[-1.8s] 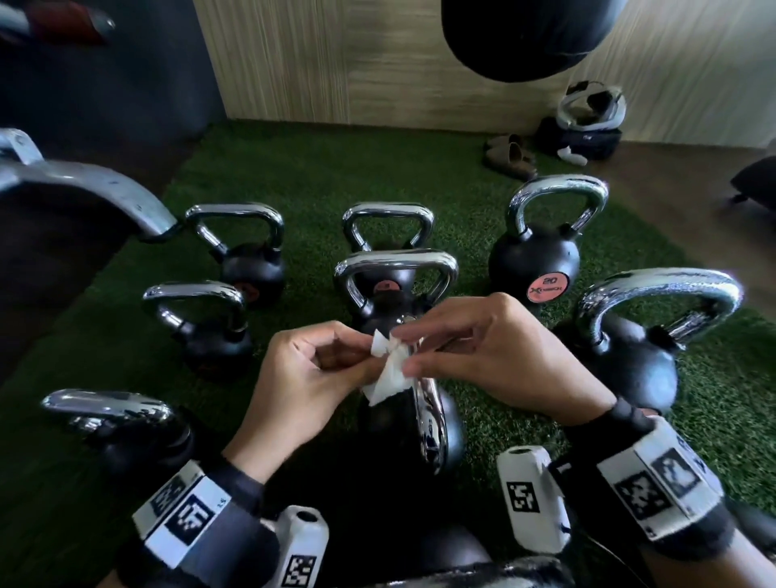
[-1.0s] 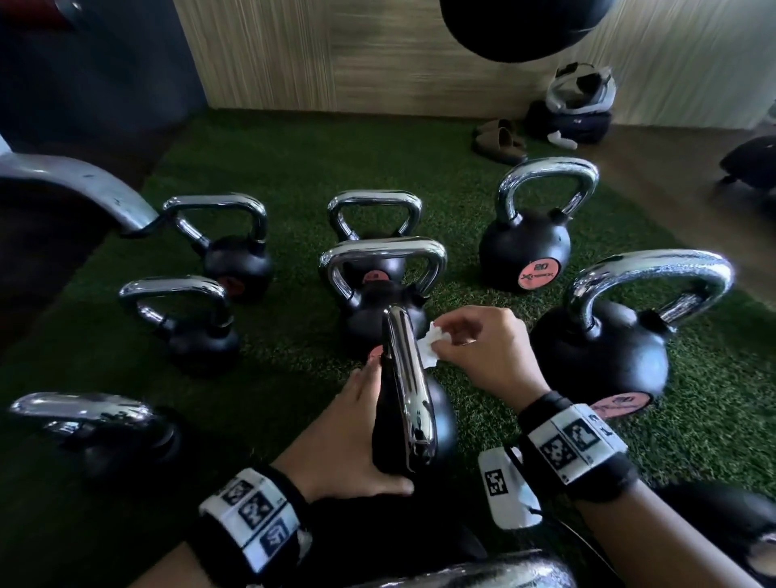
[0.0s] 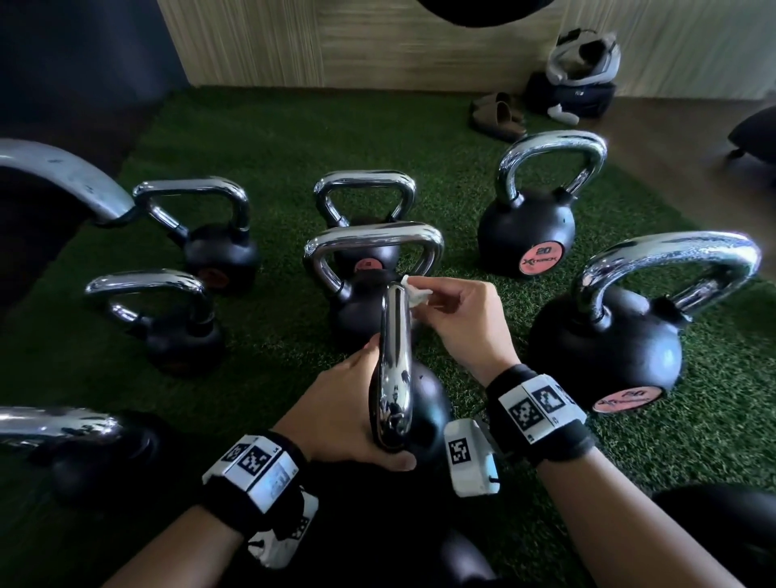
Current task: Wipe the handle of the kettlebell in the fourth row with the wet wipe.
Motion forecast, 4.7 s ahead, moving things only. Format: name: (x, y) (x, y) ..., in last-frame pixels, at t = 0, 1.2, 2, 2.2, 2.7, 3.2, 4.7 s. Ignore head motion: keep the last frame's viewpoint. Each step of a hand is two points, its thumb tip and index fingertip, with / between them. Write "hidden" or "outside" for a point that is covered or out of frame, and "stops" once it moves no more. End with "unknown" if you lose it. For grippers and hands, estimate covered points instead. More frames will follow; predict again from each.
white wet wipe: (416, 295) (393, 371) (396, 393) (399, 391) (369, 359) (418, 331) (418, 314)
black kettlebell with chrome handle: (403, 388) (390, 378) (393, 388) (394, 391) (393, 392) (398, 392) (397, 400)
left hand: (419, 463)/(404, 345) (407, 433)/(408, 352) (403, 451)/(389, 348) (398, 457)/(387, 354) (409, 466)/(401, 363) (399, 467)/(391, 352) (429, 446)/(399, 399)
right hand: (412, 309)/(410, 281) (398, 376)/(400, 352) (390, 382)/(394, 394) (385, 384)/(380, 384) (379, 385)/(368, 358) (398, 345)/(414, 336) (400, 330)/(378, 321)

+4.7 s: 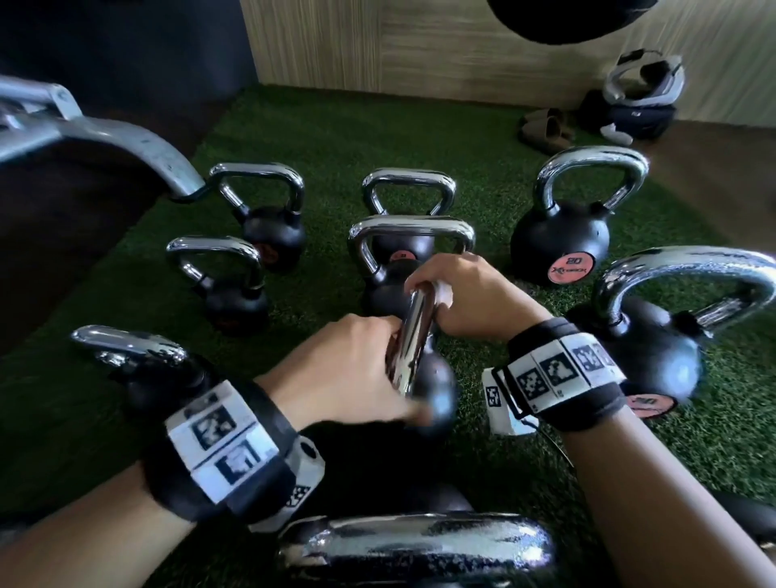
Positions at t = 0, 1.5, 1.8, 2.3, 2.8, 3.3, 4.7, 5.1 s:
white wet wipe: (443, 293) (514, 440) (501, 535) (424, 542) (531, 549) (562, 543) outside (387, 580)
black kettlebell with chrome handle: (415, 543) (415, 543) (424, 556) (409, 542) (408, 540) (408, 541) (427, 564) (415, 556)
left hand: (438, 397)/(417, 361) (294, 455)/(361, 423) outside/(366, 532) outside/(384, 574) outside/(390, 542) outside/(384, 544) outside (372, 577)/(399, 544)
right hand: (425, 303)/(406, 297) (498, 466)/(466, 379) (507, 527)/(461, 453) (475, 554)/(437, 521) (563, 564)/(533, 527) (580, 556)/(561, 538) outside/(500, 531) (446, 557)/(458, 528)

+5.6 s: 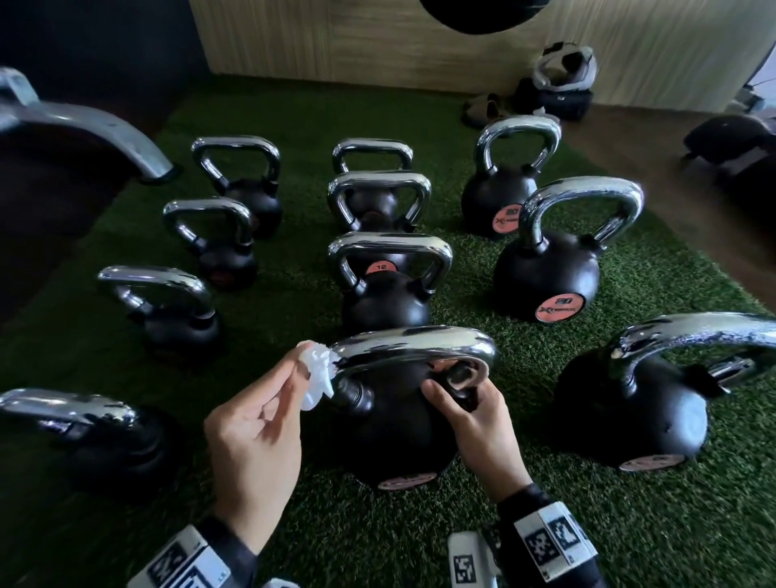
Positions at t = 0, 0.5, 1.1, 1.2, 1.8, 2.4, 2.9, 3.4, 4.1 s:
white wet wipe: (316, 372) (325, 415) (377, 341) (380, 345) (381, 314) (425, 388) (427, 455) (394, 359) (479, 335)
black kettlebell with chrome handle: (400, 406) (400, 407) (403, 395) (402, 394) (398, 396) (411, 391) (406, 393) (410, 400) (417, 399)
left hand: (306, 381)/(298, 348) (340, 419)/(339, 403) (379, 325)/(377, 337) (378, 333)/(365, 372) (381, 297)/(379, 288) (420, 422)/(415, 389) (422, 464)/(427, 431) (381, 357)/(381, 340) (426, 473)/(386, 355)
right hand: (429, 384)/(434, 374) (427, 386)/(438, 369) (445, 424)/(435, 388) (412, 391)/(420, 343) (411, 386)/(413, 358) (408, 394)/(412, 356) (414, 385)/(414, 356) (449, 343)/(449, 315) (475, 343)/(480, 338)

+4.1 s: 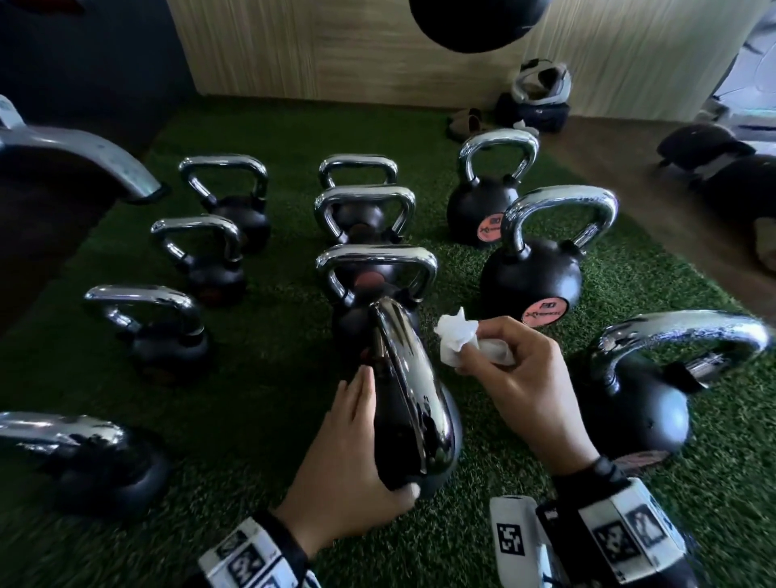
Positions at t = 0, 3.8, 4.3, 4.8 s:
white wet wipe: (463, 339) (405, 392) (423, 337) (432, 322)
black kettlebell with chrome handle: (406, 406) hidden hidden (391, 395)
right hand: (460, 348)/(464, 343) (399, 399)/(378, 386) (407, 347)/(402, 327) (412, 328)/(426, 332)

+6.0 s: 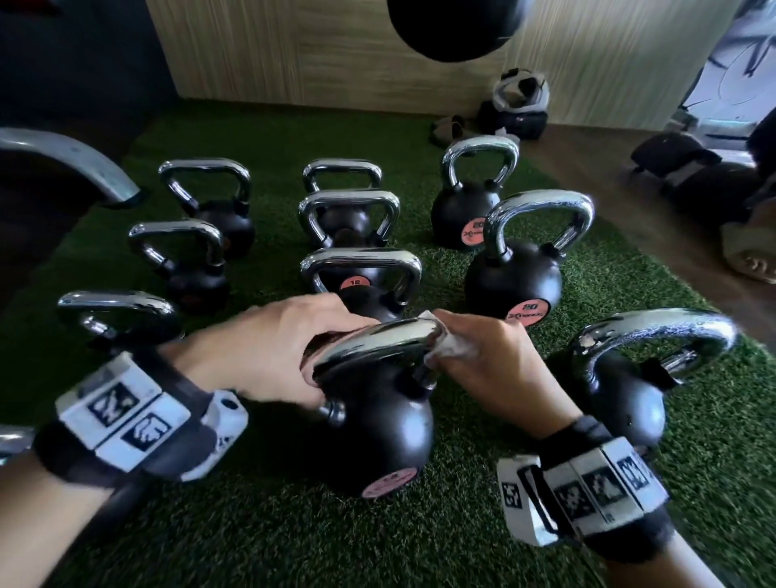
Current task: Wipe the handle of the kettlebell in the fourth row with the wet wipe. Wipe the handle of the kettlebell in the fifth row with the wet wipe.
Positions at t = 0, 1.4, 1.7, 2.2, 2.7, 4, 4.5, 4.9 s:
white wet wipe: (449, 341) (707, 306) (675, 313) (720, 323) (694, 378) (703, 319) (585, 337) (557, 378)
black kettlebell with worn chrome handle: (622, 382) (612, 387) (616, 386) (614, 386) (621, 387) (617, 391) (599, 389) (598, 388)
left hand: (335, 411)/(388, 320) (631, 423)/(587, 382) (632, 420)/(600, 380) (631, 420)/(578, 382) (644, 419)/(586, 395) (697, 325)/(702, 306) (578, 332)/(580, 316) (550, 375)/(551, 359)
right hand: (433, 354)/(423, 322) (709, 311)/(694, 285) (703, 326)/(679, 299) (744, 341)/(715, 312) (682, 370)/(684, 399) (640, 366)/(653, 361) stops

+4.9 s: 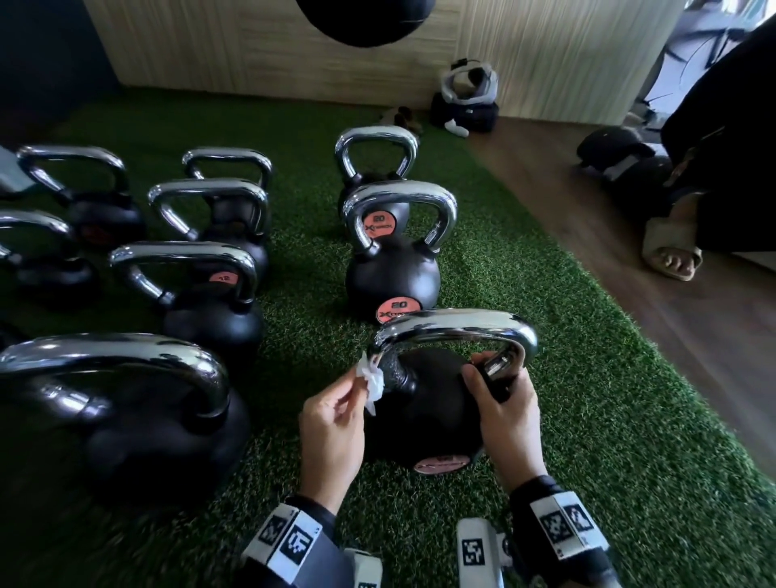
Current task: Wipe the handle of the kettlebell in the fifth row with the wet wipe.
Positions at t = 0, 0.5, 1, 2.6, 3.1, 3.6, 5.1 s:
white wet wipe: (370, 381) (375, 337) (415, 334) (462, 442) (410, 356) (473, 334) (462, 299)
left hand: (361, 378)/(367, 361) (392, 345)/(388, 350) (407, 330)/(391, 358) (451, 454)/(452, 411) (405, 368)/(403, 342) (410, 360)/(421, 342) (441, 463)/(459, 355)
right hand: (470, 369)/(481, 363) (478, 427)/(482, 406) (429, 376)/(439, 354) (433, 374)/(440, 355) (503, 332)/(503, 313) (466, 344)/(471, 318) (462, 306)/(456, 302)

